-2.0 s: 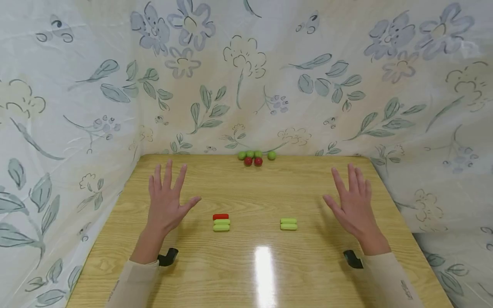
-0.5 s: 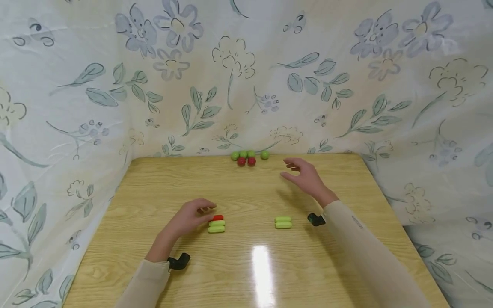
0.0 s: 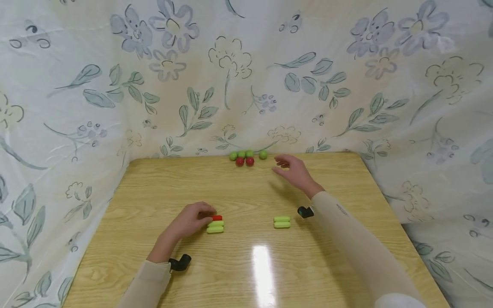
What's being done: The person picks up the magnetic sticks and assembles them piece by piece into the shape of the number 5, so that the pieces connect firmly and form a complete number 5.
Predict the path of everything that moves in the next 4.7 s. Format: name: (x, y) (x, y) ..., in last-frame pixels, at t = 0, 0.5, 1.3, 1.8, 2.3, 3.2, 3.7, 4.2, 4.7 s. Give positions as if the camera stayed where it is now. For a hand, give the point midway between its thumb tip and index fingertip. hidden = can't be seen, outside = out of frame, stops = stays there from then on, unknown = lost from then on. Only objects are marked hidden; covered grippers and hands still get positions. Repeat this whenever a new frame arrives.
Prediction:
red magnetic ball: (250, 162) (250, 162) (250, 162) (250, 162) (250, 162) (249, 160) (252, 159) (258, 162) (267, 169)
right hand: (275, 163) (270, 162) (259, 161) (256, 161) (253, 160) (250, 161) (253, 160) (260, 162) (269, 168)

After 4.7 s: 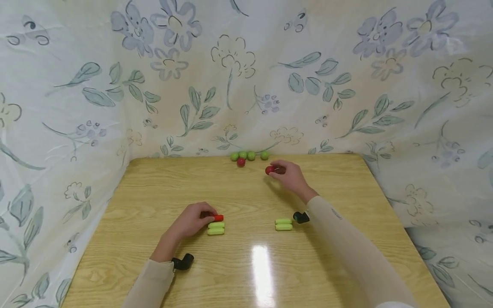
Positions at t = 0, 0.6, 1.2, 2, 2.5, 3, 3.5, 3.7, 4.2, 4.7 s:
red magnetic ball: (270, 170) (274, 178) (274, 183) stops
red magnetic stick: (217, 218) (217, 218) (216, 217) (216, 217) (217, 216) (226, 204) (240, 193) (241, 191) (250, 184) (256, 183)
left hand: (217, 218) (216, 218) (216, 219) (216, 218) (216, 218) (226, 206) (239, 194) (242, 191) (250, 184) (255, 184)
right hand: (271, 170) (276, 179) (276, 184) stops

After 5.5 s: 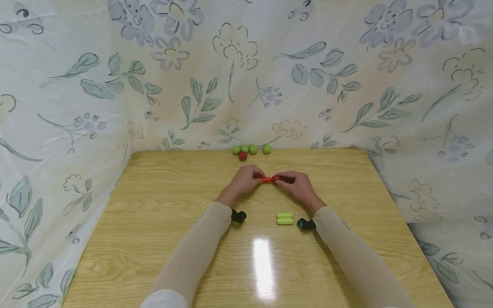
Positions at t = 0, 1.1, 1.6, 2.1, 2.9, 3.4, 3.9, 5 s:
red magnetic ball: (243, 156) (243, 156) (243, 156) (243, 156) (243, 158) (241, 160) (241, 164) (245, 175)
left hand: (266, 180) (261, 174) (242, 162) (241, 154) (246, 156) (244, 160) (244, 162) (248, 174)

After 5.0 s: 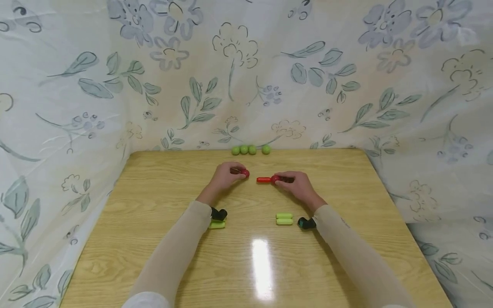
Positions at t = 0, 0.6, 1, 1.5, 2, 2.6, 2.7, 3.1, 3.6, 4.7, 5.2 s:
right hand: (278, 179) (276, 177) (274, 175) (272, 173) (272, 174) (272, 174) (272, 174) (272, 174) (273, 172) (285, 203) (285, 215)

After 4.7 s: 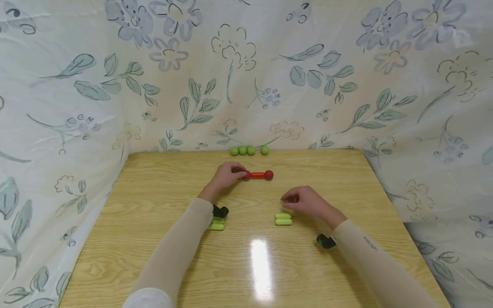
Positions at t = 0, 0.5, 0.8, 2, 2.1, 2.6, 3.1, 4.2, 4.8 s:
lime green magnetic stick: (283, 216) (283, 216) (282, 215) (276, 204) (276, 204) (278, 205) (278, 205) (260, 193) (254, 189)
right hand: (284, 203) (284, 215) (284, 216) (279, 205) (280, 205) (280, 205) (280, 207) (262, 194) (255, 191)

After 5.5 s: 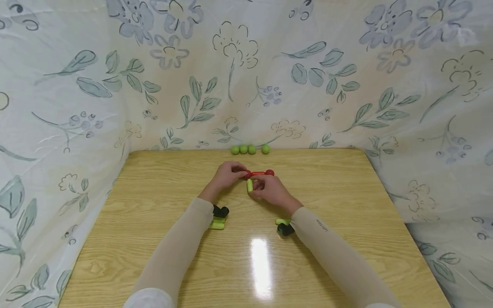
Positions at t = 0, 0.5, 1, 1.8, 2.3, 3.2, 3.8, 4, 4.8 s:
right hand: (251, 187) (251, 186) (251, 186) (250, 187) (254, 183) (273, 163) (276, 153) (275, 151) (270, 148)

